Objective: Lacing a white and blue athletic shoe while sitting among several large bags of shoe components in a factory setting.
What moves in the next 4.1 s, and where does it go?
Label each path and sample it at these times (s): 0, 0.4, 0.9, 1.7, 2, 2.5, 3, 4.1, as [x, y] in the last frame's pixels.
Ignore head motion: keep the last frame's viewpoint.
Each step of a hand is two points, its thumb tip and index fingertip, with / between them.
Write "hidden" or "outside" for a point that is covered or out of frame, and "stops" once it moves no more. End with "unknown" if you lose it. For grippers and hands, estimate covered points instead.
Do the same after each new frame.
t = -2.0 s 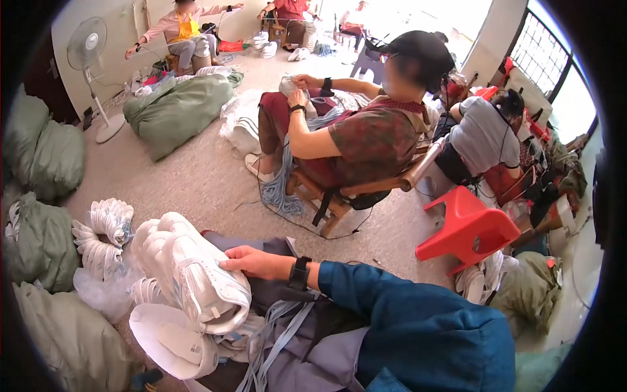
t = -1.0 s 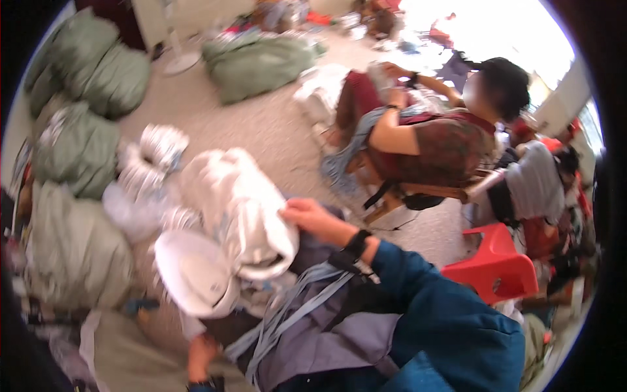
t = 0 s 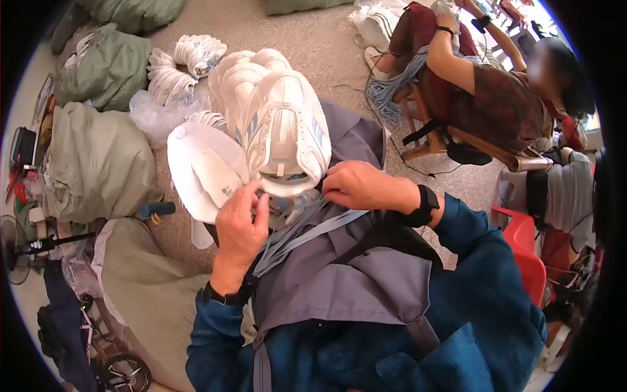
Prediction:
light blue shoelace: hidden [304, 206] [292, 207] [370, 174] [335, 188] [302, 126] [296, 123] [276, 150]
left hand: [265, 198]/[260, 183] [282, 209]/[284, 199] [236, 215]/[237, 218] [202, 260]/[197, 262] [259, 238]/[255, 228] [306, 151]/[296, 134] [312, 154]/[301, 132] [278, 153]/[286, 150]
right hand: [331, 196]/[335, 190] [328, 202]/[329, 196] [349, 199]/[352, 204] [500, 99]/[495, 104] [408, 109]/[399, 107] [309, 124]/[306, 127] [309, 127]/[310, 123] [289, 154]/[301, 148]

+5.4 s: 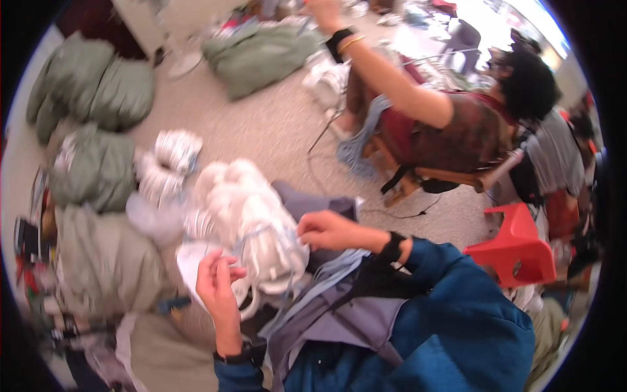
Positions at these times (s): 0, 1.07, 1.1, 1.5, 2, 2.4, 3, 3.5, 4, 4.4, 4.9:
light blue shoelace: [265, 233] [254, 264] [258, 259] [282, 225] [292, 230] [300, 241] [280, 245] [284, 231] [288, 221] [273, 229] [267, 230]
left hand: [225, 262]/[221, 250] [264, 288]/[257, 264] [260, 291]/[255, 270] [269, 265]/[272, 263] [275, 270]/[276, 268] [262, 278]/[263, 277] [267, 263]/[266, 262] [269, 248]/[268, 245] [265, 248]/[263, 245] [255, 242]/[253, 234] [244, 234]/[243, 227]
right hand: [301, 239]/[299, 237] [279, 260]/[267, 256] [281, 245]/[274, 244] [286, 258]/[273, 253] [318, 233]/[306, 231] [346, 213]/[345, 212] [312, 235]/[311, 233] [289, 240]/[283, 236] [277, 243]/[271, 238] [275, 231]/[276, 232] [274, 228]/[274, 230]

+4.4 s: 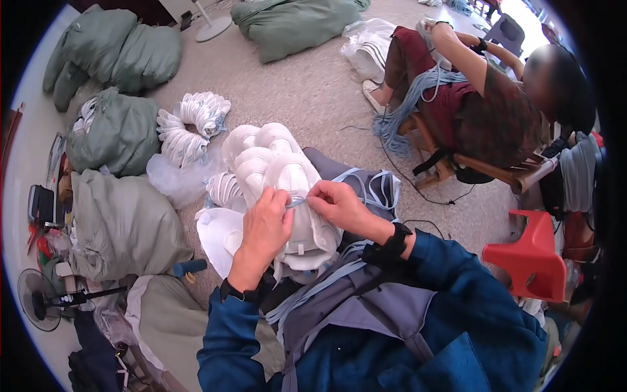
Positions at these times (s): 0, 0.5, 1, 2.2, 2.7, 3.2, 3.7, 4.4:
left hand: [288, 210]/[287, 201] [277, 200]/[276, 192] [283, 188]/[266, 173] [288, 207]/[286, 185] [288, 206]/[286, 184] [286, 204]/[284, 184] [289, 204]/[285, 182] [290, 206]/[285, 186]
right hand: [310, 200]/[311, 201] [310, 196]/[309, 198] [312, 209]/[312, 210] [310, 211]/[314, 213] [308, 214]/[311, 215] [311, 209]/[313, 205] [307, 209]/[308, 207] [312, 216]/[312, 212]

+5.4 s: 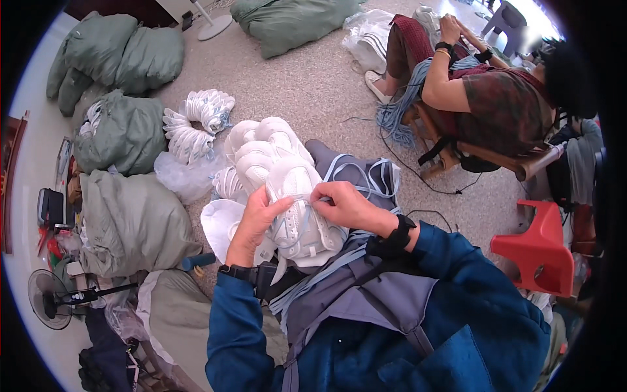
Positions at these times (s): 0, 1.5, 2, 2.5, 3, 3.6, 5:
light blue shoelace: [306, 199] [298, 199] [297, 197] [279, 200] [278, 204] [314, 177] [317, 185]
left hand: [290, 199]/[290, 183] [286, 198]/[287, 181] [287, 194]/[287, 178] [269, 210]/[268, 202] [260, 216]/[268, 212] [269, 210]/[272, 209] [285, 215]/[282, 187]
right hand: [316, 204]/[316, 201] [304, 204]/[304, 200] [305, 206]/[308, 202] [282, 176]/[286, 173] [298, 204]/[288, 198] [378, 114]/[368, 118] [300, 221]/[300, 213]

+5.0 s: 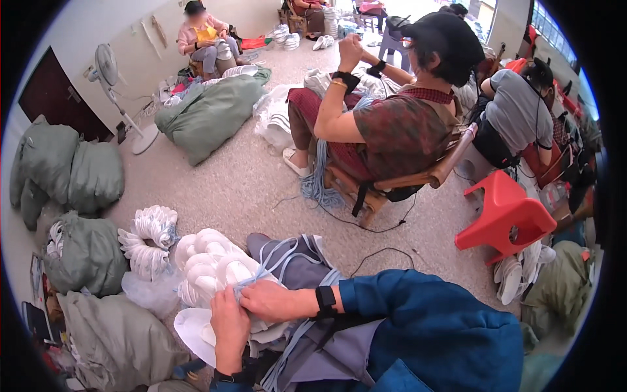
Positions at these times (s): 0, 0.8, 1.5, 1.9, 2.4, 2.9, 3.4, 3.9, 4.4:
light blue shoelace: [257, 276] [258, 275] [257, 279] [256, 278] [258, 271] [255, 283] [254, 294] [234, 297] [242, 314]
left hand: [240, 309]/[229, 287] [237, 303]/[227, 286] [232, 303]/[229, 294] [233, 305]/[229, 299] [227, 299]/[227, 299] [233, 298]/[230, 298] [242, 309]/[234, 304] [254, 331]/[250, 329] [232, 342]/[234, 336]
right hand: [253, 310]/[251, 304] [260, 318]/[256, 312] [261, 319]/[251, 310] [257, 316]/[253, 309] [237, 303]/[239, 297] [280, 332]/[279, 330] [286, 302]/[294, 308] [241, 297]/[240, 296] [253, 304]/[247, 301]

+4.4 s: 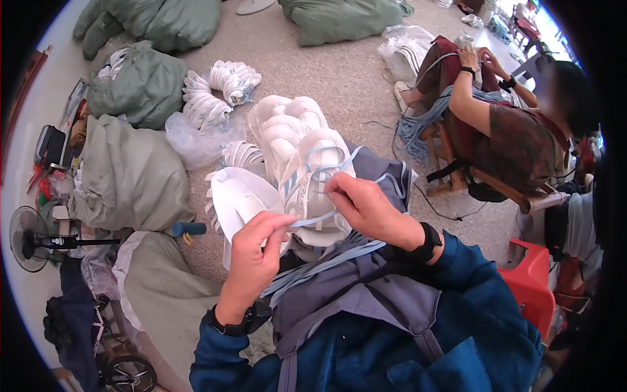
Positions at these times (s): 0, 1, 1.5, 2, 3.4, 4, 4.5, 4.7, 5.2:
light blue shoelace: [315, 201] [335, 173] [332, 261] [367, 218] [313, 183] [314, 180] [331, 212] [334, 181] [366, 196]
left hand: [286, 226]/[293, 221] [332, 209]/[299, 175] [332, 187]/[296, 162] [366, 235]/[366, 216] [338, 220]/[339, 214] [333, 213]/[336, 212] [362, 290]/[361, 298] [344, 232]/[335, 231] [361, 222]/[350, 222]
right hand: [332, 197]/[328, 190] [349, 169]/[343, 170] outside [499, 138]/[482, 134] [300, 165]/[298, 161] [320, 150]/[312, 140] [327, 148]/[321, 129] [353, 223]/[340, 210] [410, 162]/[408, 160]

